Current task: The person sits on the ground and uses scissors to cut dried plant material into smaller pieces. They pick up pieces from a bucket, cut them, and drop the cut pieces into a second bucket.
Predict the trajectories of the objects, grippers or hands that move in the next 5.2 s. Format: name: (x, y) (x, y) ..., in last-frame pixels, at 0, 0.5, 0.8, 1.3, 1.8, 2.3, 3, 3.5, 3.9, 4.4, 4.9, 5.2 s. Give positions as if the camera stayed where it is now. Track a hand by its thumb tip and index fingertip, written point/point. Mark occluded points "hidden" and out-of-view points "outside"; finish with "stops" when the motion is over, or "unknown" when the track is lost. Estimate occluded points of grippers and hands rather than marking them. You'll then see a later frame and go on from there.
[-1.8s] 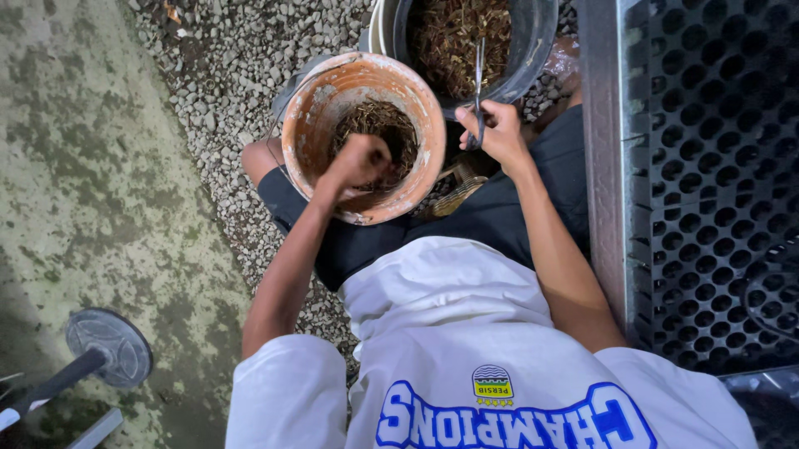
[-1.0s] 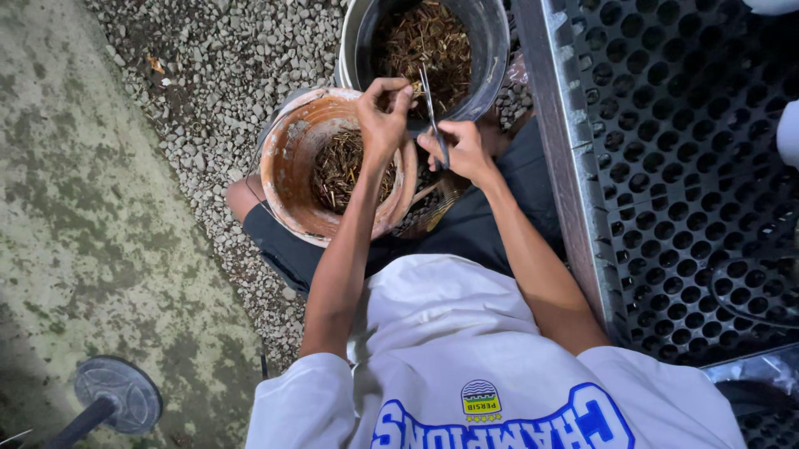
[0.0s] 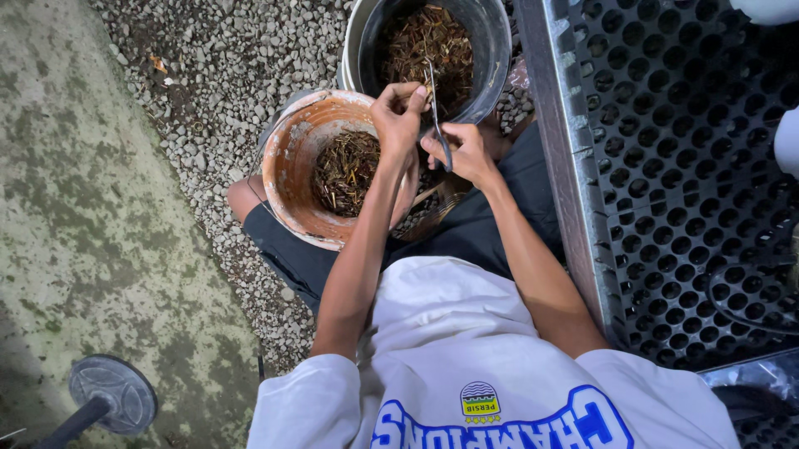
short brown dried plant piece: hidden hidden hidden hidden hidden hidden hidden hidden (344, 112) (424, 98) stops
left hand: (422, 88)/(420, 86) (415, 92)/(416, 83) (413, 95)/(415, 89) (413, 98)/(415, 96) (416, 94)/(419, 90) (411, 94)/(412, 90) (356, 178)/(366, 161) (357, 172)/(362, 168) (353, 118)/(359, 115) (414, 90)/(418, 90) stops

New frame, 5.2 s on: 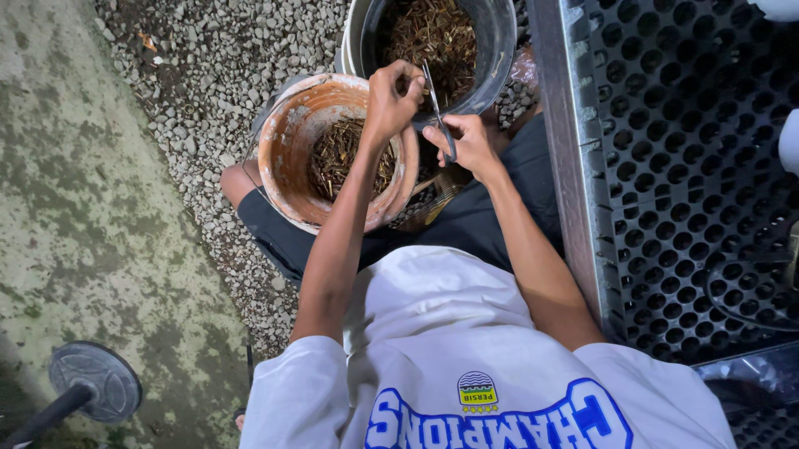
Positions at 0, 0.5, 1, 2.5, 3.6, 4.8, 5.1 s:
metal scissors with dark handles: (438, 114) (443, 114) (452, 109) (448, 110) (426, 126) stops
left hand: (420, 80)/(421, 82) (416, 82)/(421, 58) (352, 169)/(348, 137) (381, 199)/(366, 150) (380, 149)/(367, 132) (358, 110)/(346, 99) (348, 153)/(328, 145)
right hand: (426, 130)/(429, 139) (429, 127)/(430, 138) (433, 123)/(439, 132) (430, 122)/(433, 131) (409, 159)/(411, 145) stops

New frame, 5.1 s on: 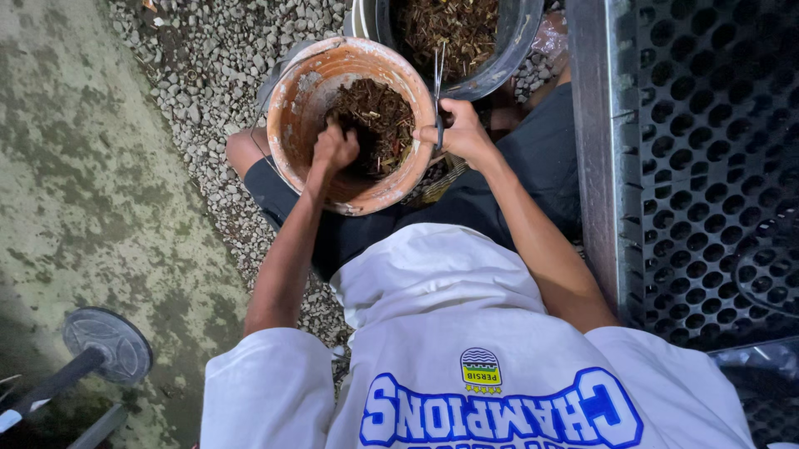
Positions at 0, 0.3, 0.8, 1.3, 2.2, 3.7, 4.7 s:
metal scissors with dark handles: (437, 99) (434, 97) (433, 98) (466, 79) (434, 80) (447, 77) (446, 80)
orange bucket with white stains: (351, 125) (348, 125) (346, 125) (340, 136) stops
dark dried plant stems: hidden hidden hidden hidden (391, 45) (404, 27) (410, 35)
left hand: (354, 128)/(334, 120) (371, 129)/(363, 123) (353, 113)/(344, 101) (373, 112)/(365, 96) (383, 57)/(384, 51) (400, 28)/(401, 27) (404, 38)/(410, 34)
right hand: (417, 133)/(420, 119) (413, 130)/(418, 118) (413, 129)/(420, 120) (442, 94)/(450, 91) (444, 108)/(439, 86) (446, 104)/(449, 87) (447, 98)/(443, 97)

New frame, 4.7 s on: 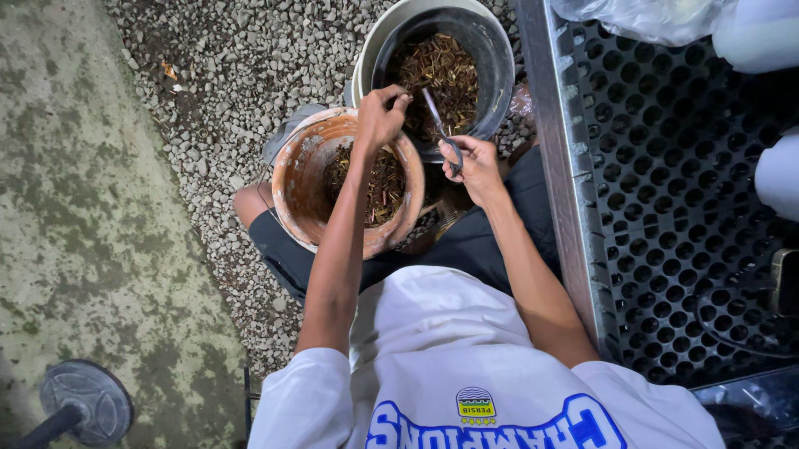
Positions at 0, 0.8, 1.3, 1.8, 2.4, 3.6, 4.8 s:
dark dried plant stems: (409, 95) (412, 102) (411, 100) (409, 99) (415, 108) (413, 106) (416, 116)
left hand: (404, 97)/(409, 94) (411, 106)/(410, 101) (408, 105)/(409, 97) (405, 103)/(401, 100) (412, 107)/(406, 109) (408, 101)/(403, 105) (421, 114)/(410, 117)

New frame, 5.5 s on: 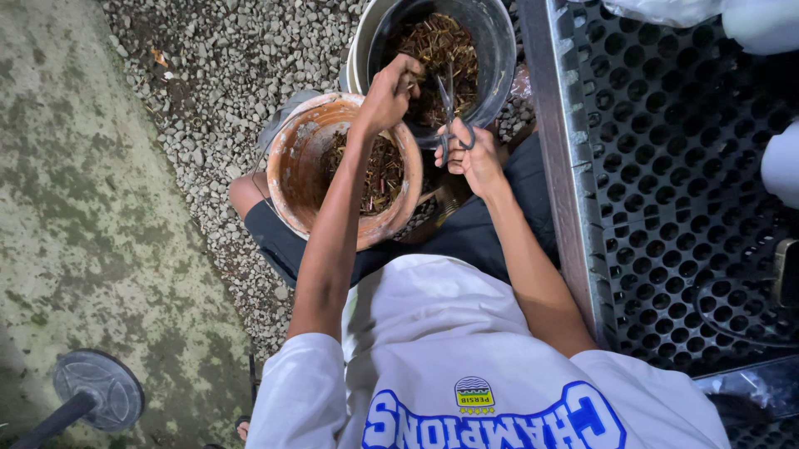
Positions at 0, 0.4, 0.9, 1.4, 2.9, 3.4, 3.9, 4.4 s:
metal scissors with dark handles: (449, 115) (436, 123) (441, 121) (437, 122) (435, 123) (435, 121) (441, 121) (431, 122)
dark dried plant stems: (421, 77) (418, 87) (418, 82) (418, 88) (419, 91) (422, 94) (426, 96) (421, 87)
left hand: (401, 85)/(417, 75) (411, 84)/(411, 83) (408, 87)/(418, 80) (412, 85)/(409, 85) (418, 92)/(411, 88) (423, 96)/(417, 93) (423, 96)/(416, 92) (419, 88)/(413, 83)
right hand: (459, 120)/(442, 133) (437, 138)/(432, 141) (436, 136)/(436, 137) (439, 135)/(434, 142) (436, 136)/(433, 143) (442, 133)/(438, 144) (452, 125)/(439, 142) (438, 134)/(429, 145)

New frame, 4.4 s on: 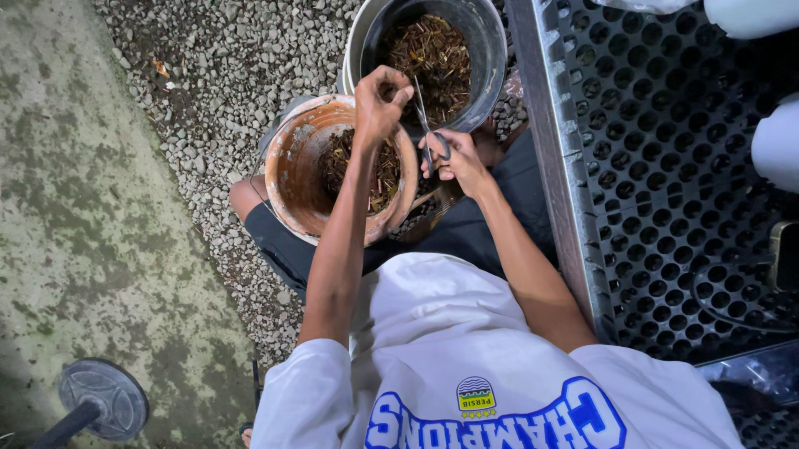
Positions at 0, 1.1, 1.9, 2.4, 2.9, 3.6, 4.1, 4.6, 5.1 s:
metal scissors with dark handles: (424, 125) (428, 124) (429, 125) (431, 118) (434, 115) (435, 114) (445, 115) (453, 112) (460, 101)
left hand: (411, 91)/(406, 86) (410, 92)/(404, 88) (409, 95)/(406, 92) (409, 92)/(407, 88) (396, 82)/(397, 71) (398, 64)/(401, 75) (365, 142)/(363, 139) (379, 179)/(382, 171) (379, 192)/(379, 180)
right hand: (431, 136)/(423, 147) (426, 139)/(426, 144) (427, 140)/(428, 144) (430, 136)/(427, 141) (436, 128)/(427, 138) (437, 130)/(432, 139) (451, 122)/(440, 132) (450, 121)/(448, 130) (464, 114)/(456, 124)

